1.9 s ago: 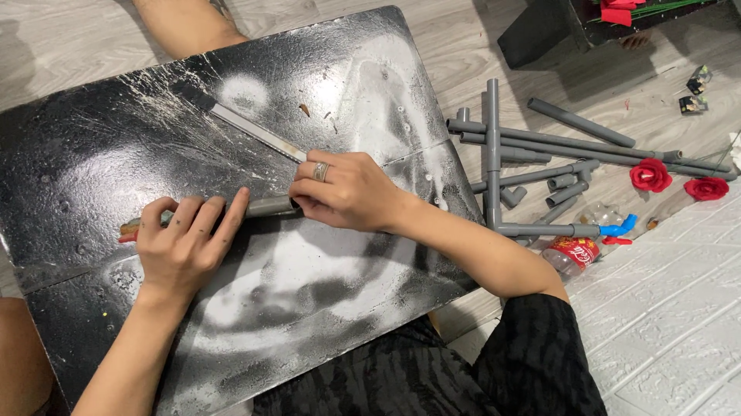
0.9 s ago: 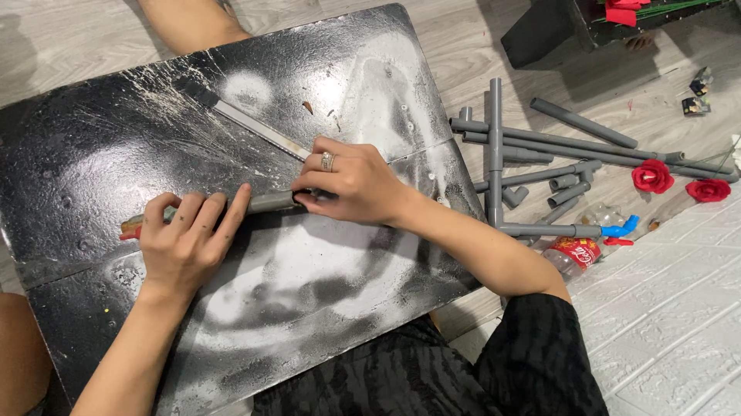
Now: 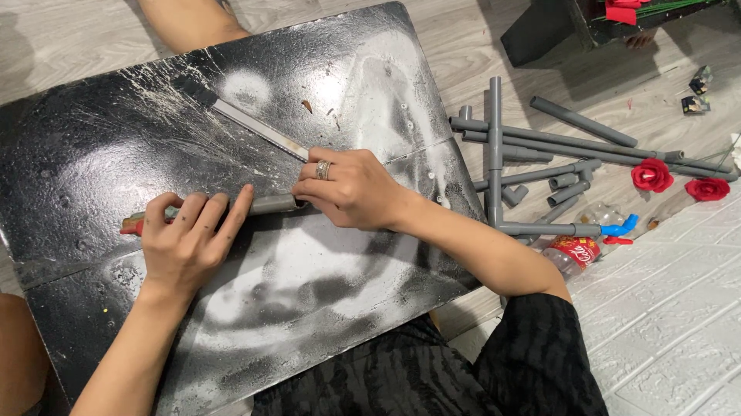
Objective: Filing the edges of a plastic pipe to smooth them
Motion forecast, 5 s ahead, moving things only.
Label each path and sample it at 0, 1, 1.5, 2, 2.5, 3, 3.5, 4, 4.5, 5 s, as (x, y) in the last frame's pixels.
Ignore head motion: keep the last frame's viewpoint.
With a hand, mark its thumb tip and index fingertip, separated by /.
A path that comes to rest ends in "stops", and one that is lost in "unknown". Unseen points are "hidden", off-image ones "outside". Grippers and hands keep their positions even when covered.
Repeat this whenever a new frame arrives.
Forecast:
grey plastic pipe with red valve: (215, 213) (214, 210) (216, 216) (212, 214) (206, 206) (195, 203) (195, 208) (190, 198) (178, 191) (165, 186)
long thin saw blade with black handle: (272, 135) (272, 135) (272, 135) (272, 135) (272, 135) (275, 133) (267, 130) (247, 150) (262, 153) (243, 165)
left hand: (228, 200)/(243, 190) (224, 200)/(239, 190) (231, 204)/(244, 191) (226, 202)/(243, 189) (230, 195)/(231, 180) (218, 201)/(208, 166) (209, 196)/(209, 180) (214, 188)/(193, 169) (200, 184)/(174, 171) (187, 173)/(149, 164)
right hand: (293, 187)/(301, 193) (294, 185)/(295, 175) (291, 196)/(292, 193) (290, 189)/(296, 197) (301, 162)/(306, 165) (331, 171)/(335, 161) (329, 163)/(327, 147) (310, 190)/(290, 168) (329, 198)/(296, 173) (326, 199)/(284, 181)

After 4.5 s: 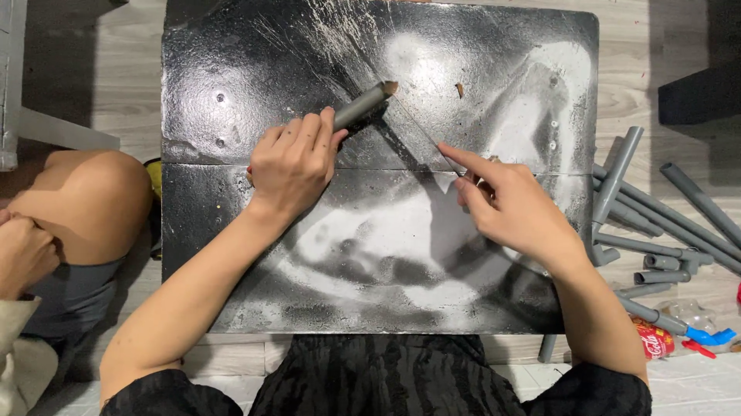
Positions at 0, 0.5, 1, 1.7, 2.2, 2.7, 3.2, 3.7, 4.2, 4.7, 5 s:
grey plastic pipe with red valve: (324, 128) (317, 120) (317, 119) (322, 122) (322, 134) (323, 165) (328, 167) (332, 172) (334, 167) (340, 169) (331, 163)
long thin saw blade with black handle: (415, 121) (399, 127) (408, 113) (408, 110) (402, 115) (384, 130) (390, 131) (402, 138) (399, 135) (386, 125) (402, 137)
left hand: (345, 130)/(327, 109) (341, 116)/(313, 95) (338, 118)/(313, 103) (341, 124)/(318, 112) (337, 136)/(321, 119) (350, 156)/(343, 162) (353, 141)/(344, 163) (359, 147)/(352, 167) (363, 150)/(355, 166) (365, 148)/(362, 166) (355, 141)/(352, 158)
right hand: (462, 189)/(437, 152) (465, 190)/(433, 156) (468, 182)/(437, 147) (463, 180)/(434, 147) (449, 177)/(425, 148) (445, 187)/(418, 163) (447, 185)/(423, 165) (461, 186)/(435, 163) (456, 192)/(435, 170) (442, 173)/(421, 148) (460, 191)/(440, 166)

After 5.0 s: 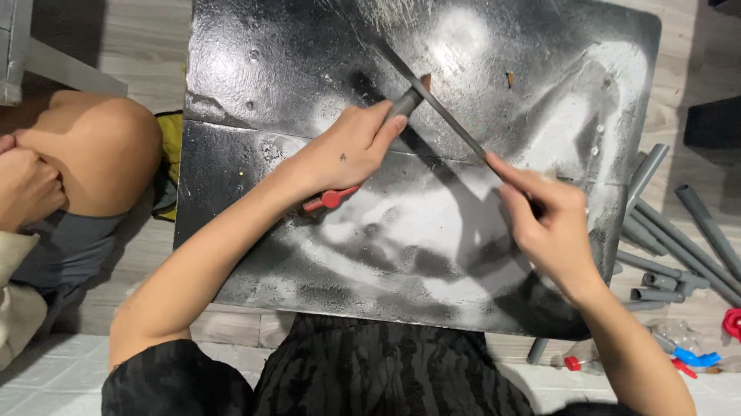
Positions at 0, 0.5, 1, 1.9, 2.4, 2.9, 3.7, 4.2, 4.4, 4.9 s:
grey plastic pipe with red valve: (370, 142) (374, 142) (377, 145) (379, 148) (366, 143) (372, 142) (379, 144) (387, 150) stops
long thin saw blade with black handle: (454, 124) (455, 121) (438, 101) (418, 89) (407, 76) (464, 82) (470, 129) (506, 110) (499, 110) (496, 99)
left hand: (402, 121)/(393, 139) (409, 126)/(395, 142) (413, 122)/(398, 144) (412, 131)/(401, 138) (399, 111)/(394, 136) (404, 115)/(388, 141) (407, 141)/(407, 130) (405, 132)/(433, 135) (407, 135)/(434, 136) (399, 165)/(424, 108)
right hand: (504, 189)/(490, 159) (507, 185)/(494, 155) (485, 158)/(469, 130) (469, 144)/(451, 116) (452, 127)/(435, 99) (508, 146)/(498, 113) (519, 194)/(515, 182) (528, 174)/(510, 169) (521, 174)/(509, 168) (527, 169)/(529, 161)

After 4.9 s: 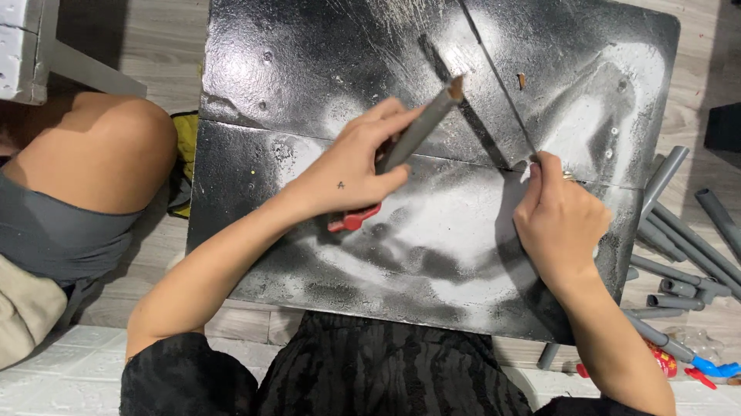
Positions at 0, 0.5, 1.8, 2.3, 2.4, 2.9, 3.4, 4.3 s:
grey plastic pipe with red valve: (398, 153) (368, 125) (369, 123) (369, 123) (368, 122) (368, 122) (368, 123) (363, 118)
long thin saw blade with black handle: (508, 99) (475, 122) (451, 111) (438, 88) (434, 80) (443, 93) (457, 118) (440, 93)
left hand: (409, 165)/(435, 108) (390, 132)/(396, 81) (404, 115)/(373, 102) (403, 121)/(377, 96) (402, 120)/(375, 96) (401, 117)/(373, 101) (402, 117)/(374, 95) (397, 110)/(369, 89)
right hand: (540, 171)/(541, 162) (511, 175)/(517, 190) (489, 179)/(492, 165) (481, 142)/(474, 141) (472, 129)/(467, 128) (479, 154)/(478, 150) (495, 183)/(495, 171) (481, 136)/(478, 136)

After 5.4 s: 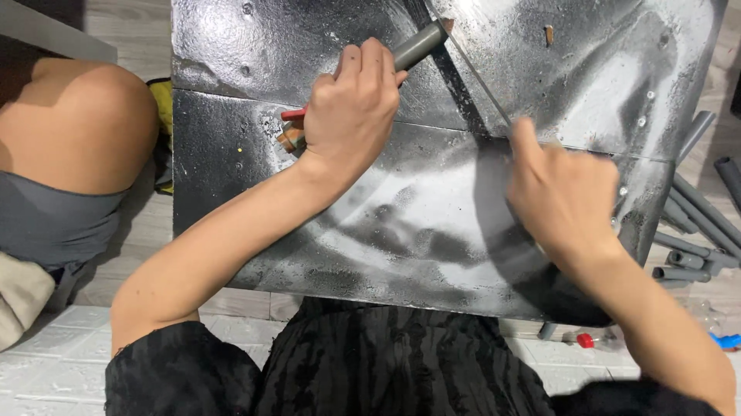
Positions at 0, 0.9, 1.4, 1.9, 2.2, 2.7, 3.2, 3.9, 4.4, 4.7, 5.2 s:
long thin saw blade with black handle: (478, 79) (471, 68) (471, 81) (485, 101) (474, 86) (465, 51) (465, 49) (460, 40) (463, 44) (456, 35) (472, 70)
left hand: (405, 72)/(368, 69) (406, 70)/(369, 65) (398, 63)/(387, 64) (393, 74)/(395, 47) (409, 75)/(402, 62) (418, 83)/(400, 61) (418, 76)/(395, 71) (415, 73)/(394, 66) (412, 70)/(391, 63) (412, 73)/(389, 62) (404, 66)/(386, 66)
right hand: (535, 158)/(529, 138) (515, 126)/(515, 127) (521, 156)/(519, 133) (522, 182)/(522, 167) (506, 168)/(512, 147) (504, 125)/(505, 112) (506, 117)/(502, 103) (500, 106)/(494, 107) (504, 119)/(495, 110) (498, 104)/(497, 95) (515, 151)/(512, 128)

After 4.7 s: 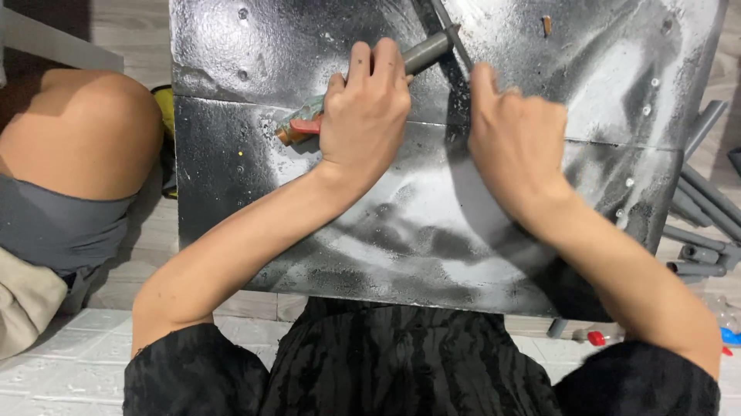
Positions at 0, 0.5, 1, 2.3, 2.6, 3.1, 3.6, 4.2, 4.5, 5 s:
long thin saw blade with black handle: (450, 31) (468, 66) (479, 83) (489, 91) (479, 82) (523, 53) (526, 53) (489, 86) (479, 84) (540, 14)
left hand: (407, 71)/(383, 60) (398, 64)/(381, 64) (399, 59)/(380, 59) (404, 62)/(380, 70) (411, 65)/(379, 62) (408, 67)/(380, 36) (423, 64)/(402, 39) (412, 59)/(378, 44) (413, 61)/(376, 51) (413, 61)/(384, 38)
right hand: (496, 99)/(494, 90) (514, 145)/(510, 122) (524, 165)/(523, 146) (535, 167)/(537, 151) (522, 164)/(522, 144) (556, 115)/(568, 124) (548, 110)/(555, 114) (534, 167)/(532, 139) (523, 176)/(523, 138) (569, 71)/(575, 81)

